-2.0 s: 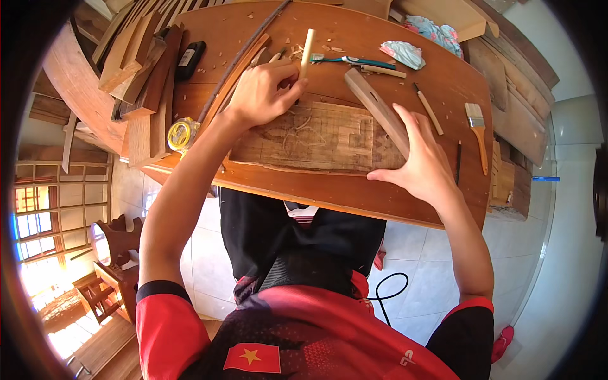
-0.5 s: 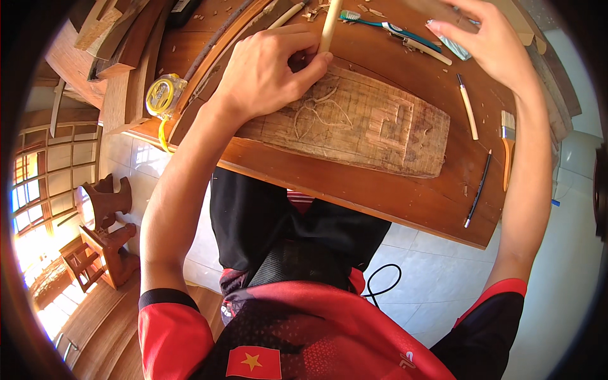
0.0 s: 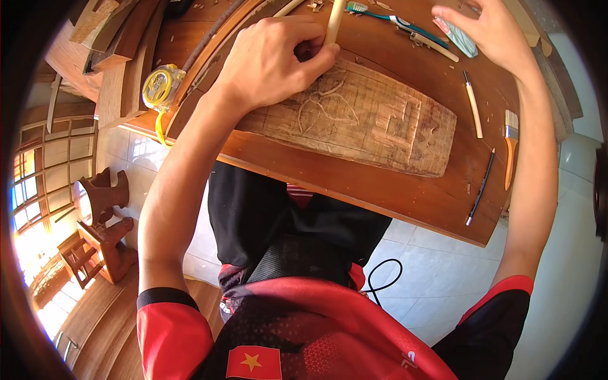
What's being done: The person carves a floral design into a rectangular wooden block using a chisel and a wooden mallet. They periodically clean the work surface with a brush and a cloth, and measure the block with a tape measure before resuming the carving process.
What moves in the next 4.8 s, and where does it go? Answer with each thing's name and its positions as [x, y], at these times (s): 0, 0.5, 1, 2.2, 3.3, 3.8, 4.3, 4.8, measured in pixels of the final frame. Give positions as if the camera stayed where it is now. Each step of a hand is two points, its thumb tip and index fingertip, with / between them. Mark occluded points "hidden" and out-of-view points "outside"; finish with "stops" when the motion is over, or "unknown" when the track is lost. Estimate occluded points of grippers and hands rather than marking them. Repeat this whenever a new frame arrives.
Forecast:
chisel with pale wooden handle: [333, 28] [334, 31] [330, 36] [332, 38] [330, 42] [333, 41] [331, 45] [335, 41]
left hand: [330, 49]/[302, 49] [333, 47]/[307, 48] [331, 52]/[305, 52] [329, 56]/[307, 54] [327, 58]/[303, 57] [326, 60]/[300, 56] [323, 59]/[296, 61] [329, 53]/[302, 52]
right hand: [435, 12]/outside [438, 23]/outside [430, 20]/outside [442, 26]/outside [439, 39]/[430, 5] [439, 37]/[432, 7] [436, 37]/[428, 9] [442, 36]/[434, 4]

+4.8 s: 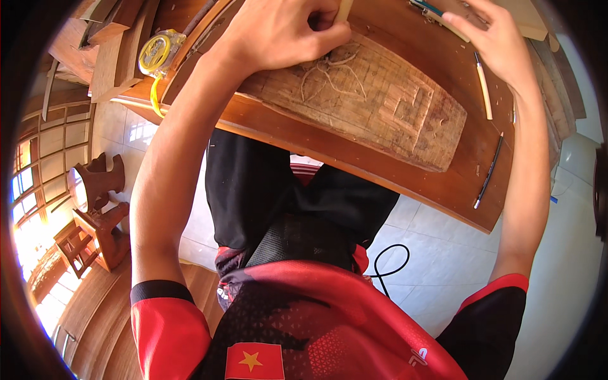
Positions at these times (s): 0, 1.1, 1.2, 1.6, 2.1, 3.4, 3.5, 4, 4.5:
chisel with pale wooden handle: [343, 12] [338, 16] [335, 16] [338, 18] [340, 14] outside outside outside outside
long wooden mallet stick: hidden [454, 17] [456, 17] [464, 16] [449, 19] [416, 42] [419, 44] [455, 82] [455, 82]
left hand: [336, 24]/[307, 23] [334, 27]/[304, 24] [332, 27]/[301, 25] [332, 28]/[304, 24] [333, 28]/[304, 24] [324, 1]/[300, 4] outside/[303, 3] outside/[304, 7] outside/[305, 8]
right hand: [450, 17]/outside [444, 14]/outside [442, 14]/outside [437, 15]/outside [437, 18]/outside [442, 73]/[447, 57] [444, 76]/[448, 58] [346, 105]/[340, 82] [348, 52]/[349, 42]

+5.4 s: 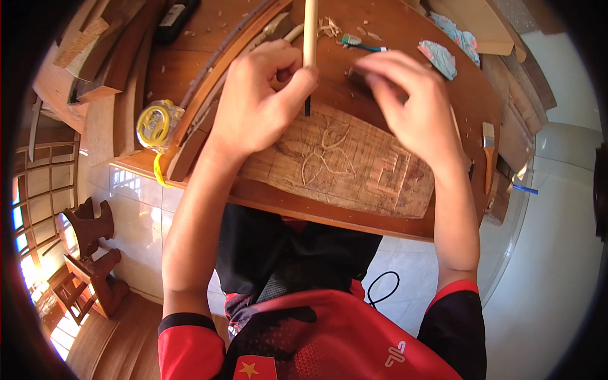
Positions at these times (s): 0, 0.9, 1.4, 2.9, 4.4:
chisel with pale wooden handle: [310, 49] [294, 46] [294, 42] [441, 75] [137, 98]
orange-handled paintbrush: [488, 154] [488, 154] [488, 154] [490, 139] [473, 111]
small light-blue floral cloth: [438, 59] [438, 59] [438, 59] [438, 59] [153, 110]
left hand: [309, 72]/[289, 82] [297, 71]/[280, 81] [297, 70]/[281, 78] [425, 64]/[413, 56] [129, 128]/[143, 110]
right hand: [357, 89]/[357, 71] [339, 110]/[339, 92] [312, 111]/[335, 93] [492, 158]/[491, 159] [448, 123]/[455, 123]

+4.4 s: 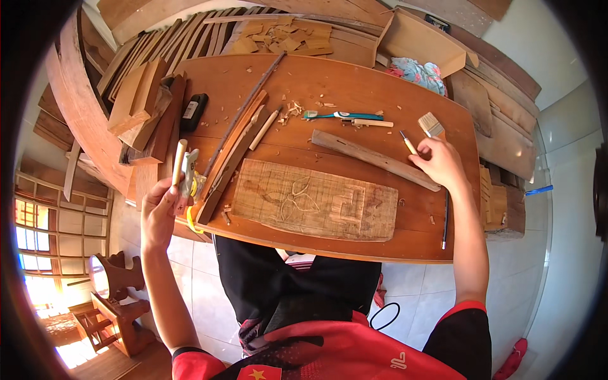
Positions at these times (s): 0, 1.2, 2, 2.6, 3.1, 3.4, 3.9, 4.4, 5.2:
chisel with pale wooden handle: [178, 167] [217, 135] [141, 167] [276, 113] [396, 142] [389, 150] [384, 148] [381, 148] [453, 143]
small light-blue floral cloth: [189, 176] [217, 162] [157, 176] [277, 134] [385, 142] [378, 151] [372, 149] [369, 150] [453, 130]
teal toothbrush: [343, 115] [285, 113] [232, 127] [470, 121] [462, 136] [461, 136] [470, 140] [468, 140] [470, 147]
pointed carving chisel with wooden handle: [410, 145] hidden hidden hidden hidden hidden hidden hidden [477, 154]
flat carving chisel with wooden handle: [370, 123] hidden hidden hidden hidden hidden [470, 173] stops
small gouge with wooden handle: [264, 130] [264, 130] [400, 138] [467, 150] [461, 159] stops
left hand: [173, 185]/[182, 176] [201, 156]/[211, 150] [142, 187]/[151, 174] [260, 130]/[270, 127] [377, 143]/[377, 141] [370, 152]/[368, 148] [364, 150]/[362, 147] [360, 152]/[359, 148] [440, 132]/[436, 129]
right hand: [416, 155]/[424, 153] [308, 124]/[316, 118] [269, 122]/[265, 113] [463, 135]/[465, 138] [457, 146]/[462, 153] [457, 140]/[462, 147] [465, 139]/[472, 151] [467, 143]/[470, 151] [478, 154]/[478, 152]

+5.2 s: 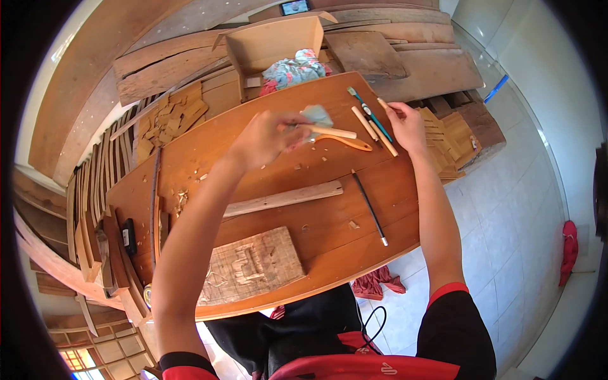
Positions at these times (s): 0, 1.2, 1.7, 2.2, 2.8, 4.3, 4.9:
chisel with pale wooden handle: [328, 131] [348, 131] stops
orange-handled paintbrush: [342, 140] [342, 140] [342, 140] [342, 140] [326, 134] [384, 94] [422, 115]
small light-blue floral cloth: [314, 121] [344, 79] [332, 99] [330, 103] stops
pointed carving chisel with wooden handle: [388, 108] hidden hidden hidden [385, 124] stops
left hand: [304, 133]/[305, 128] [332, 89]/[334, 85] [327, 101]/[320, 88] [314, 112]/[301, 103] [313, 146]/[318, 133] [396, 94]/[389, 82] [351, 109]/[347, 105]
right hand: [387, 109]/[388, 105] [379, 113]/[380, 114] [376, 113]/[380, 112] [377, 112]/[384, 107] [392, 103]/[393, 107] [382, 103]/[381, 102] [421, 98]/[414, 100]

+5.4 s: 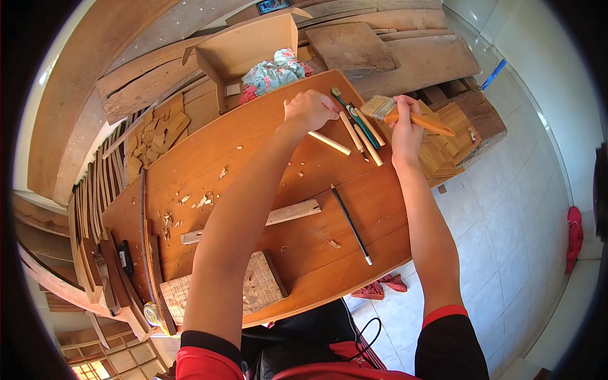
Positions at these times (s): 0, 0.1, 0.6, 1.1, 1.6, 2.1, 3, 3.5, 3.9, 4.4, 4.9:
orange-handled paintbrush: [407, 115] [401, 114] [396, 113] stops
small light-blue floral cloth: [302, 114] [302, 114] [302, 114] [302, 114] [302, 114] [303, 114] [311, 97] stops
left hand: [336, 118]/[332, 113] [335, 117]/[332, 114] [302, 100]/[300, 100] [289, 134]/[284, 131] [279, 148]/[281, 147] [291, 122]/[281, 118] [302, 106]/[293, 103] [315, 135]/[311, 133] [295, 165]/[294, 162] [276, 229]/[267, 201] [276, 226]/[280, 209]
right hand: [403, 96]/[394, 99] [399, 97]/[390, 99] [395, 97]/[384, 101] stops

